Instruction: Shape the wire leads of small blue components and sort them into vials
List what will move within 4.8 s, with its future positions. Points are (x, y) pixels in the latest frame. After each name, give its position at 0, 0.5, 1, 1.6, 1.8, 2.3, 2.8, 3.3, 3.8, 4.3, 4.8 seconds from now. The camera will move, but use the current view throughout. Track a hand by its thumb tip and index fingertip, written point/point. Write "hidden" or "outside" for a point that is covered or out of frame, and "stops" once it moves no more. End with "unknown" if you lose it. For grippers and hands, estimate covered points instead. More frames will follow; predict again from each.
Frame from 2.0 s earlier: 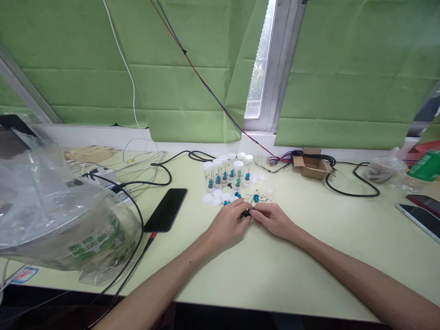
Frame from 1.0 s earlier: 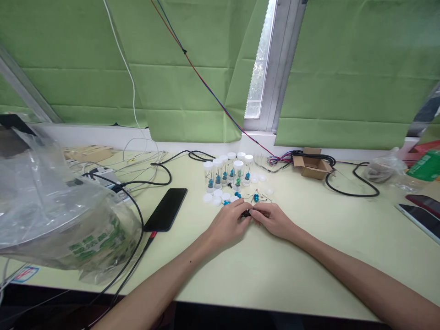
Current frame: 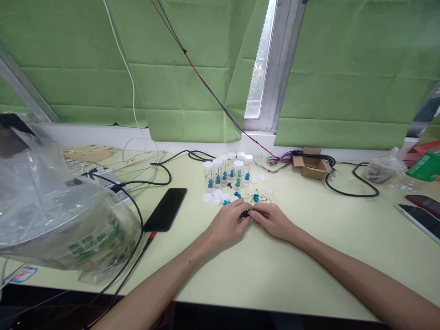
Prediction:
right hand: (251, 211)/(259, 222) (251, 211)/(259, 222) (250, 212)/(258, 222) (251, 211)/(259, 222) (251, 210)/(260, 223) (251, 212)/(248, 214) (251, 211)/(257, 222) stops

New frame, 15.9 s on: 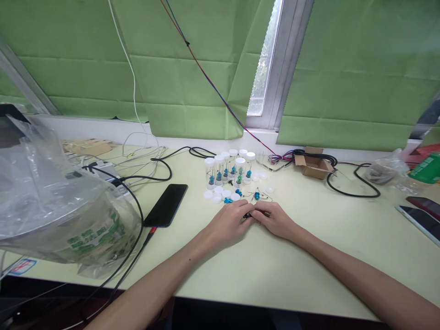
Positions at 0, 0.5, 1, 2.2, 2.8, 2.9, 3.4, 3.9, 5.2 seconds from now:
left hand: (253, 217)/(255, 220) (251, 215)/(254, 217) (249, 213)/(256, 214) (246, 212)/(255, 214) (246, 211)/(256, 211) (247, 211)/(256, 212) (246, 211)/(257, 211) (247, 213)/(256, 215) (248, 213)/(255, 215)
right hand: (252, 210)/(254, 220) (252, 211)/(250, 217) (251, 211)/(249, 213) (251, 211)/(249, 213) (251, 212)/(248, 209) (252, 212)/(249, 214) (252, 212)/(248, 211) (252, 209)/(254, 219) (252, 209)/(257, 221)

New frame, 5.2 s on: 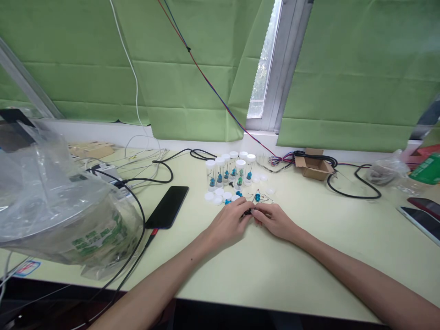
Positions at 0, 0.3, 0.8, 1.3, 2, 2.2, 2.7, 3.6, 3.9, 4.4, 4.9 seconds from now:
right hand: (253, 210)/(258, 222) (253, 212)/(251, 214) (252, 214)/(249, 211) (252, 213)/(250, 211) (253, 215)/(251, 211) (254, 213)/(252, 215) (253, 213)/(251, 211) (253, 213)/(252, 211) (253, 211)/(254, 217) (254, 213)/(251, 212) (253, 214)/(251, 212)

